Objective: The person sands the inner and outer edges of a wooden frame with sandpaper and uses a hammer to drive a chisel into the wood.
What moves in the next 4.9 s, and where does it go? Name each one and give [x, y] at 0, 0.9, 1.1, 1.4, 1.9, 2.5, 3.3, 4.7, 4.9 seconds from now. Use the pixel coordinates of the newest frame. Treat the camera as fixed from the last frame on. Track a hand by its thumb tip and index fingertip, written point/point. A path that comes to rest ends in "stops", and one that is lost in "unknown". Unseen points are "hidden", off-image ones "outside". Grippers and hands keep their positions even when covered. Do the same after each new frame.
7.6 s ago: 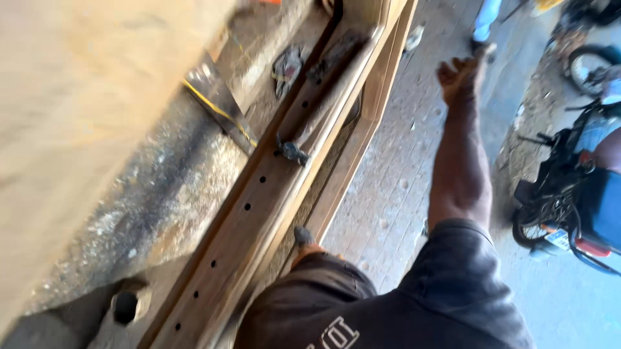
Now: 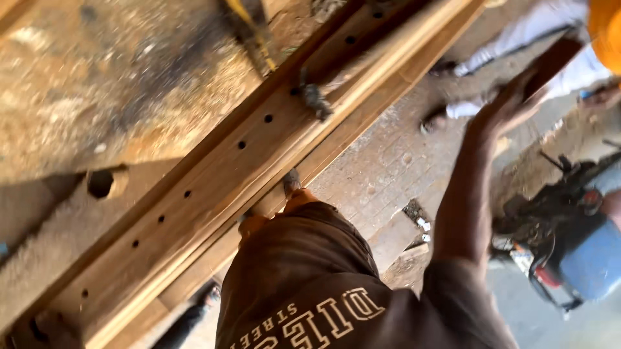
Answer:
reddish-brown sandpaper sheet: [551, 64] [342, 189] [280, 211] [273, 247] [307, 228] [316, 240] [348, 221] [362, 211] [352, 224]
right hand: [520, 76]/[538, 72] [342, 199]/[352, 195] [280, 219]/[279, 219] [275, 248]/[270, 248] [310, 224]/[295, 220] [319, 226]/[310, 225] [358, 212]/[354, 205] [362, 207]/[353, 208] [351, 218]/[341, 220]

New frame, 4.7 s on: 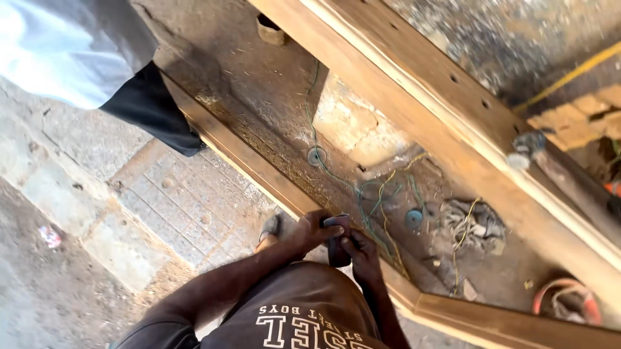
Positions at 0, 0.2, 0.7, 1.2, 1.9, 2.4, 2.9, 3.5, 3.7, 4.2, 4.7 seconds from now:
reddish-brown sandpaper sheet: [337, 239] [322, 229] [318, 219] [317, 217] [287, 189] [293, 135] outside outside outside outside outside
left hand: [340, 230]/[335, 225] [328, 221]/[323, 219] [321, 213]/[320, 209] [314, 213]/[309, 208] [283, 182]/[285, 183] [290, 139]/[292, 137] [207, 4]/[208, 5] outside outside outside outside
right hand: [343, 239]/[337, 229] [329, 227]/[323, 216] [324, 215]/[316, 206] [320, 211]/[315, 201] [295, 193]/[289, 180] [295, 143]/[291, 129] outside outside outside outside outside

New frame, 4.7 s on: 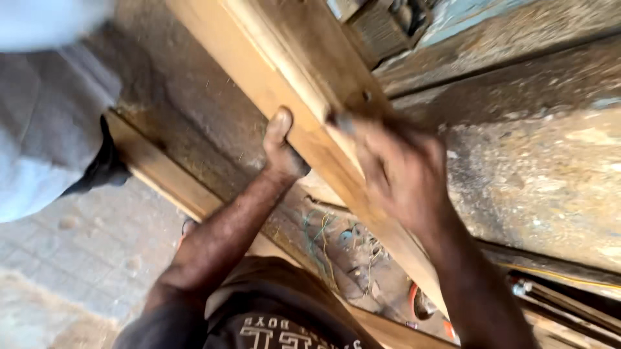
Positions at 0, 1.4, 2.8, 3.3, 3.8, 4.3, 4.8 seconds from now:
reddish-brown sandpaper sheet: [333, 118] [331, 125] [359, 175] [340, 166] [326, 149] [324, 143] [283, 72]
left hand: [288, 115]/[316, 99] [275, 103]/[278, 78] [357, 154]/[336, 155] [334, 147]/[319, 147] [321, 125]/[296, 137] [311, 115]/[292, 129] [281, 53]/[268, 84]
right hand: [364, 146]/[347, 128] [358, 147]/[336, 124] [393, 119]/[389, 98] [386, 118]/[385, 96] [385, 124]/[382, 99] [383, 134]/[385, 102] [385, 130]/[390, 98]

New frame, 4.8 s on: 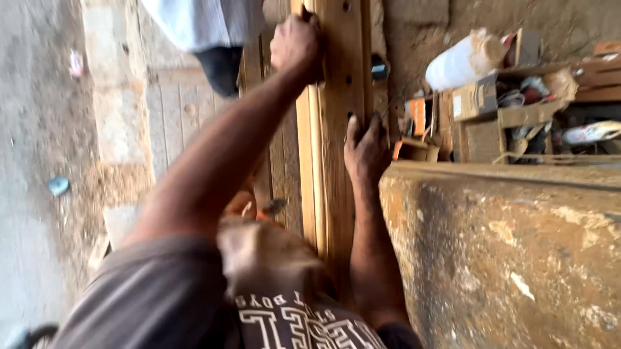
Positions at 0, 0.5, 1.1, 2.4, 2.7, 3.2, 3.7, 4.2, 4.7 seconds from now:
reddish-brown sandpaper sheet: [315, 47] [310, 57] [310, 10] [309, 31] [308, 89] [310, 74] [300, 94] [312, 57] [307, 66]
left hand: [316, 32]/[307, 51] [312, 25]/[302, 37] outside [315, 59]/[299, 34] [308, 64]/[301, 68] [310, 56]/[307, 71] [301, 67]/[296, 74] [311, 38]/[302, 55] [308, 28]/[305, 35]

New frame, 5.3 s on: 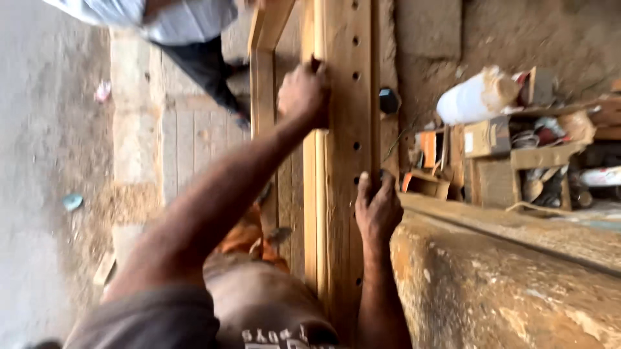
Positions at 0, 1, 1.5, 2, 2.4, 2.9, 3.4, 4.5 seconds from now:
reddish-brown sandpaper sheet: [322, 93] [321, 141] [304, 223] [328, 122] [316, 80] [315, 63] [316, 51] [313, 19]
left hand: [321, 55]/[311, 69] [323, 99]/[317, 97] [309, 195]/[310, 191] [303, 108]/[299, 96] [314, 66]/[297, 58] [313, 51]/[297, 46] [318, 50]/[293, 36] [307, 17]/[294, 28]
right hand: [364, 174]/[381, 170] [367, 172]/[381, 171] [333, 216]/[355, 188] [328, 146]/[343, 120] [314, 105]/[321, 74] [320, 82]/[320, 59] [324, 66]/[323, 39] [323, 41]/[319, 16]

